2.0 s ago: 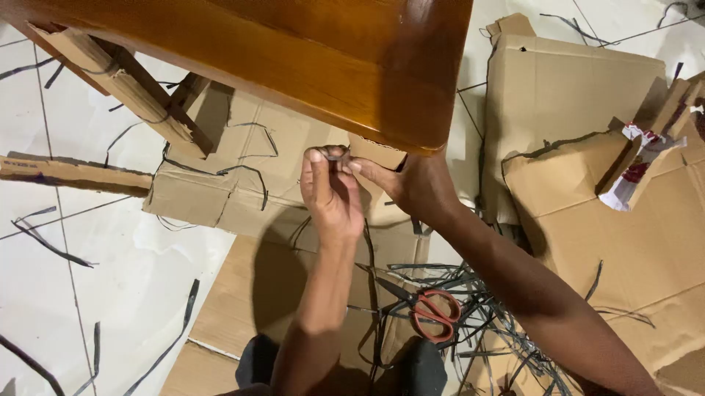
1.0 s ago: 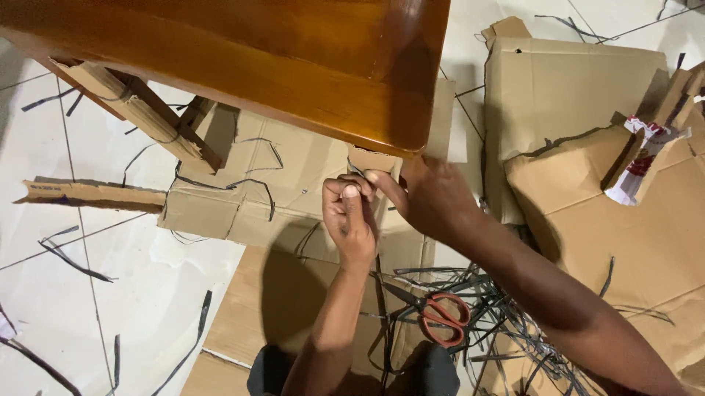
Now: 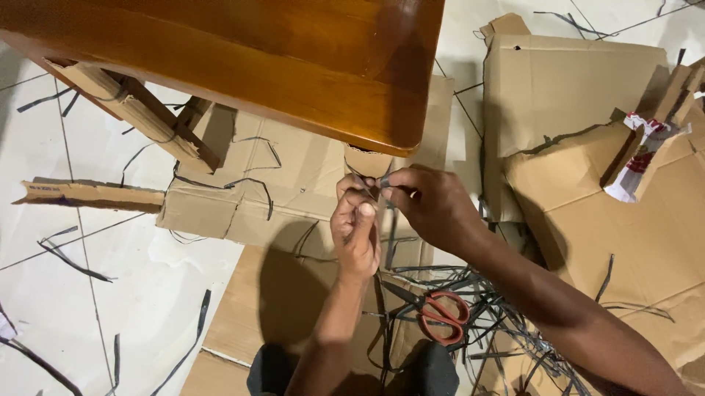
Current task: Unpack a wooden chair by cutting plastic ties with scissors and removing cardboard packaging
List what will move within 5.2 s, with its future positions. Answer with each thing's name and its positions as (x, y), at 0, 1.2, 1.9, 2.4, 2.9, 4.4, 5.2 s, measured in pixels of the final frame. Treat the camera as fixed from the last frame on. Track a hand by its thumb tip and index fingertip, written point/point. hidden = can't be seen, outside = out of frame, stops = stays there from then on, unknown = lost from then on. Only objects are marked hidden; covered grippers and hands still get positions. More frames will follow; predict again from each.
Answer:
left hand: (366, 199)/(369, 208) (385, 192)/(377, 187) (375, 188)/(375, 195) (371, 189)/(370, 195) (381, 193)/(377, 196) (356, 182)/(361, 207) (347, 198)/(362, 217)
right hand: (392, 189)/(386, 187) (393, 187)/(386, 185) (396, 196)/(391, 197) (386, 182)/(403, 174) (389, 190)/(403, 175) (407, 160)/(404, 156) (398, 142)/(398, 158)

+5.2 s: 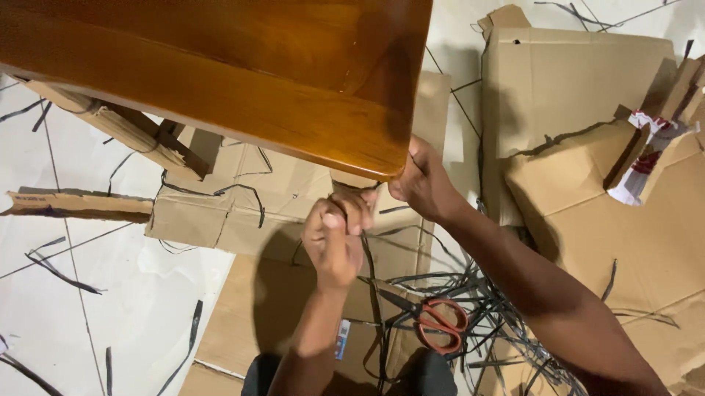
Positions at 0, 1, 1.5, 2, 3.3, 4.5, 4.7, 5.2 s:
left hand: (332, 215)/(350, 234) (333, 187)/(351, 212) (330, 188)/(349, 207) (343, 228)/(358, 235) (386, 218)/(362, 202) (358, 197)/(358, 192) stops
right hand: (389, 150)/(389, 166) (372, 189)/(387, 198) (371, 193)/(395, 209) (379, 194)/(380, 196) (385, 201)/(377, 191) (381, 195)/(371, 193) (377, 193)/(376, 190) (373, 199)/(365, 199)

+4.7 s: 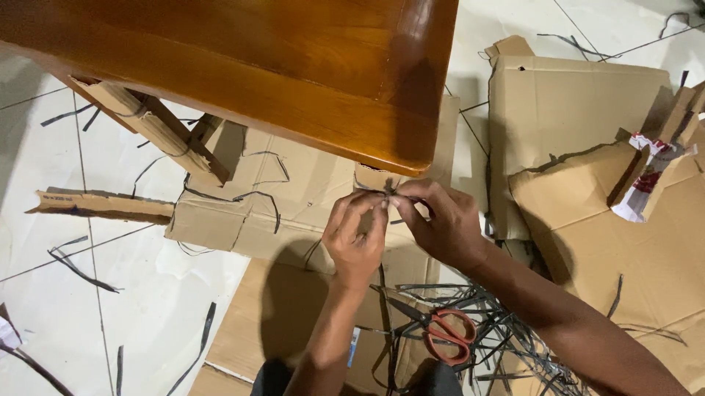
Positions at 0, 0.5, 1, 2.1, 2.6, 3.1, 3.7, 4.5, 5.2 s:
red-handled scissors: (437, 327) (437, 327) (437, 327) (437, 327) (437, 327) (437, 327) (437, 327) (450, 312) (463, 261)
left hand: (377, 198)/(379, 195) (379, 198)/(379, 195) (382, 207)/(381, 201) (372, 199)/(373, 193) (380, 194)/(379, 197) (377, 199)/(376, 199) (396, 214)/(387, 207) (382, 222)/(378, 219) (378, 224)/(377, 223)
right hand: (396, 197)/(396, 194) (395, 200)/(387, 200) (391, 208)/(391, 201) (418, 187)/(415, 188) (421, 206)/(418, 202) (423, 228)/(416, 225) (447, 279)/(452, 281) (472, 330)/(453, 307) (453, 273)/(447, 269)

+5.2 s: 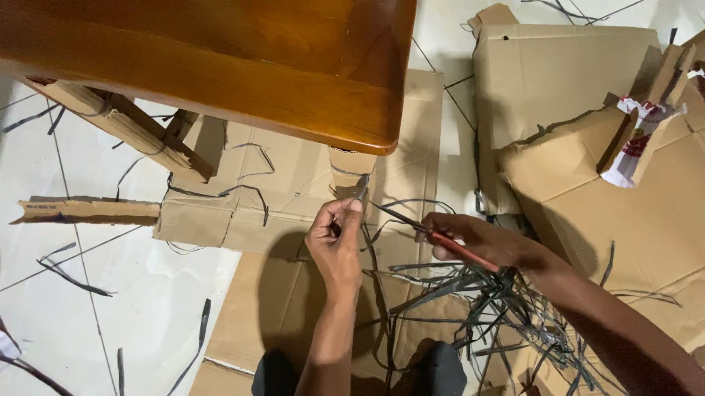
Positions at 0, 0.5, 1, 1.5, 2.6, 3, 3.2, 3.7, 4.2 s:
red-handled scissors: (438, 238) (407, 223) (406, 223) (407, 219) (396, 215) (440, 226) (459, 238) (462, 230) (462, 230)
long black plastic tie: hidden hidden hidden hidden hidden (363, 255) (363, 245) (386, 247) (382, 268)
left hand: (357, 207)/(355, 206) (357, 207)/(357, 207) (361, 211)/(359, 209) (360, 211)/(360, 210) (354, 209)/(353, 211) (342, 218)/(345, 221) (341, 209)/(354, 220) (360, 223)/(381, 221) (378, 206)/(336, 173)
right hand: (431, 251)/(428, 247) (391, 234)/(397, 233) (396, 237)/(404, 233) (396, 235)/(406, 229) (390, 230)/(395, 220) (448, 237)/(442, 224) (462, 247)/(458, 229) (400, 260)/(390, 250) (431, 200)/(427, 178)

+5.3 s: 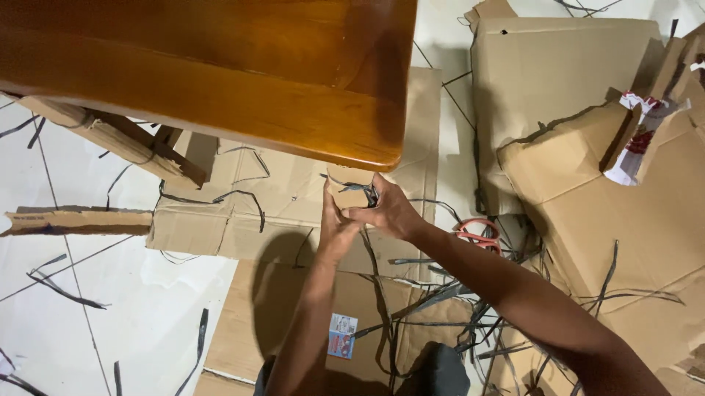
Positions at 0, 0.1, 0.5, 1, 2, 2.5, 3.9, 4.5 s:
long black plastic tie: (372, 253) (371, 251) (363, 242) (332, 213) (325, 204) (348, 220) (367, 232) (365, 230)
left hand: (370, 220)/(341, 172) (350, 221)/(336, 178) (328, 194)/(316, 182) (314, 196)/(328, 198) (313, 208)/(321, 207) (341, 224)/(346, 227) (378, 246)/(384, 250) (383, 257)/(386, 264)
right hand: (345, 213)/(349, 182) (343, 210)/(347, 177) (341, 212)/(349, 182) (339, 212)/(350, 180) (349, 213)/(355, 190) (394, 211)/(386, 201) (388, 235)/(370, 224) (370, 240)/(368, 225)

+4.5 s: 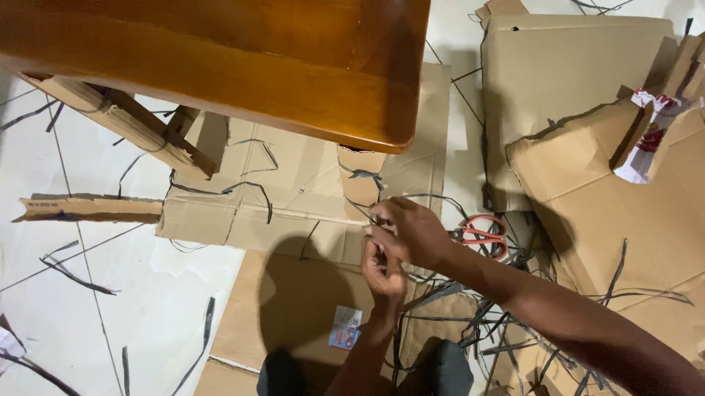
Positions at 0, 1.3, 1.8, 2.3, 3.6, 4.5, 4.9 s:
left hand: (388, 248)/(390, 255) (370, 214)/(371, 222) (376, 210)/(374, 220) (369, 218)/(366, 223) (358, 213)/(370, 224) (356, 220)/(358, 243) (325, 219)/(347, 232)
right hand: (375, 229)/(373, 215) (389, 212)/(390, 213) (379, 210)/(382, 203) (364, 213)/(378, 199) (385, 205)/(377, 213) (387, 177)/(390, 180) (382, 175)/(383, 178)

